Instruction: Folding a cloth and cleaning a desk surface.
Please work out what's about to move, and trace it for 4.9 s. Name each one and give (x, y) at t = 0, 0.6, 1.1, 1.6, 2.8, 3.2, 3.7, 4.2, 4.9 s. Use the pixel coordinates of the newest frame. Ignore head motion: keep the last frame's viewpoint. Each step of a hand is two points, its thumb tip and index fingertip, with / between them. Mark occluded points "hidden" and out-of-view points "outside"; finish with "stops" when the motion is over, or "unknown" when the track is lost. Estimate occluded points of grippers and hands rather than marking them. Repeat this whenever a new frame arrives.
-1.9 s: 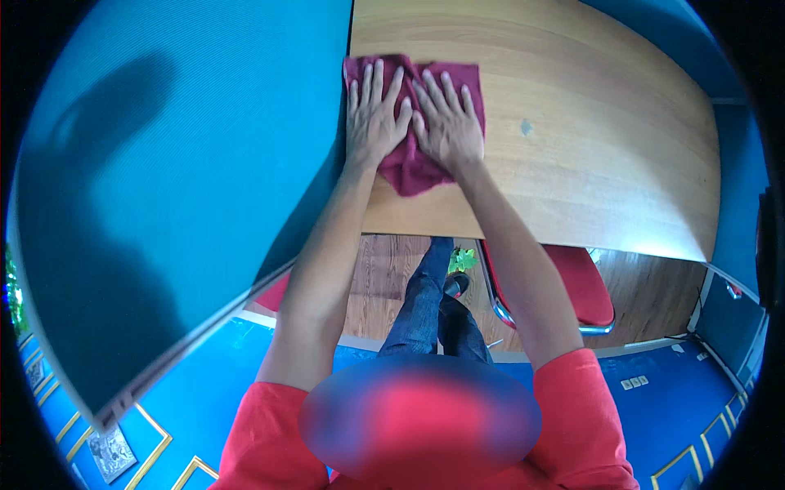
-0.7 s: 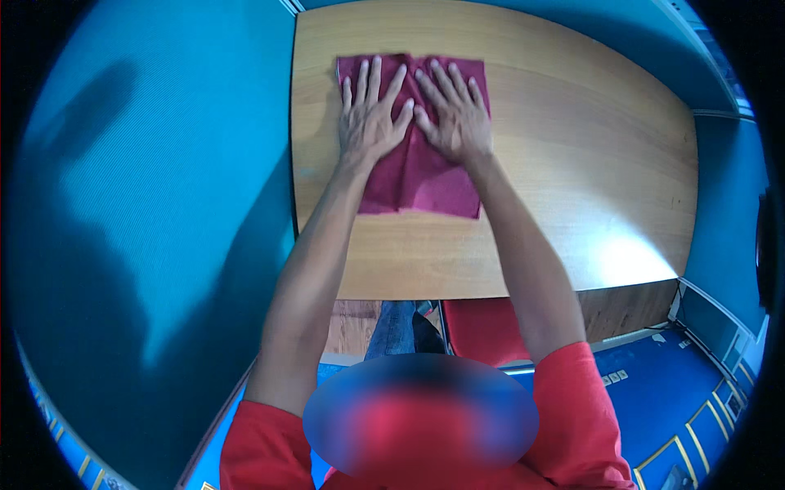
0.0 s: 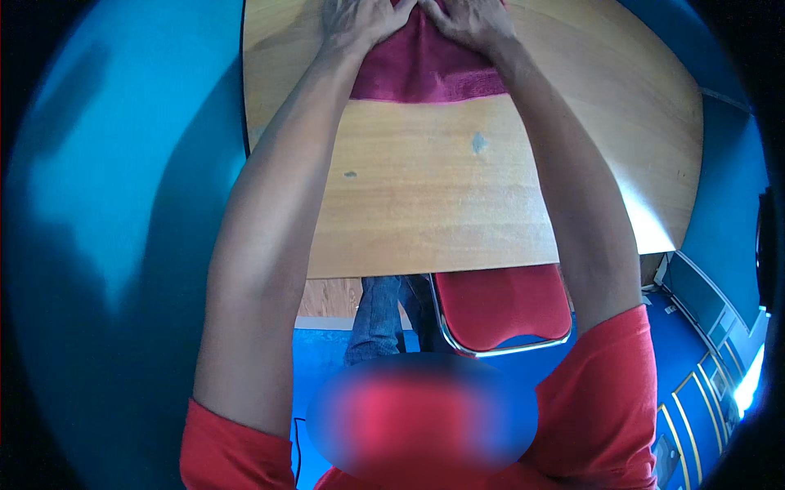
maroon cleaning cloth: (423, 34) (435, 202) (465, 197) (507, 73) (543, 181) (553, 225) (581, 158) (589, 58) (610, 132)
left hand: outside (435, 185)/(428, 141) (459, 196)/(458, 154) (509, 39)/(501, 3) (545, 149)/(543, 110) (549, 229)/(554, 196) (586, 136)/(584, 99) (603, 10)/outside (622, 111)/(621, 76)
right hand: outside (442, 200)/(440, 160) (474, 203)/(482, 161) (515, 44)/(514, 8) (553, 159)/(557, 123) (556, 238)/(563, 209) (589, 144)/(592, 111) unknown

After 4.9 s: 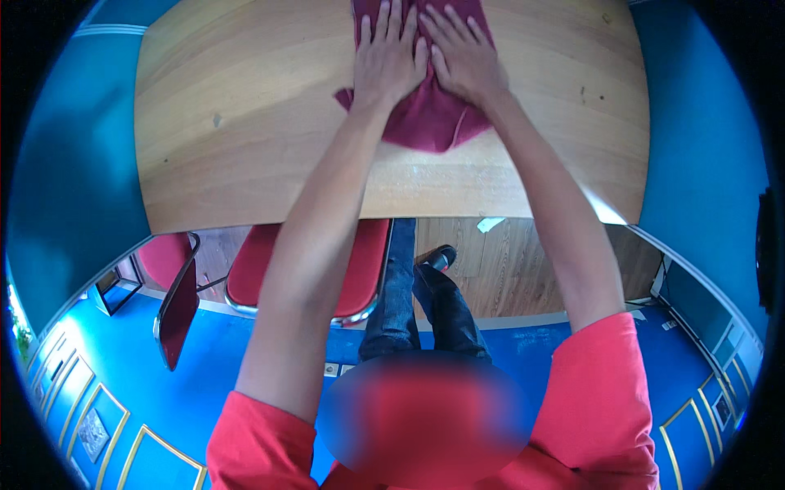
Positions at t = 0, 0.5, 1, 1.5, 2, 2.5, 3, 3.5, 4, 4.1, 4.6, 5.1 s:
maroon cleaning cloth: (426, 71) (458, 198) (459, 182) (482, 43) (491, 11) (500, 131) (514, 193) (535, 115) (554, 33) (555, 31) (567, 141) (570, 192)
left hand: (426, 40)/(411, 3) (458, 207)/(449, 168) (459, 187)/(453, 146) (483, 13)/outside outside (505, 101)/(494, 66) (512, 208)/(514, 171) (540, 87)/(534, 54) outside outside (576, 111)/(572, 77) (568, 202)/(573, 169)
right hand: (430, 47)/(424, 12) (466, 215)/(466, 180) (463, 197)/(469, 159) (484, 18)/outside outside (508, 110)/(508, 78) (514, 213)/(526, 179) unknown

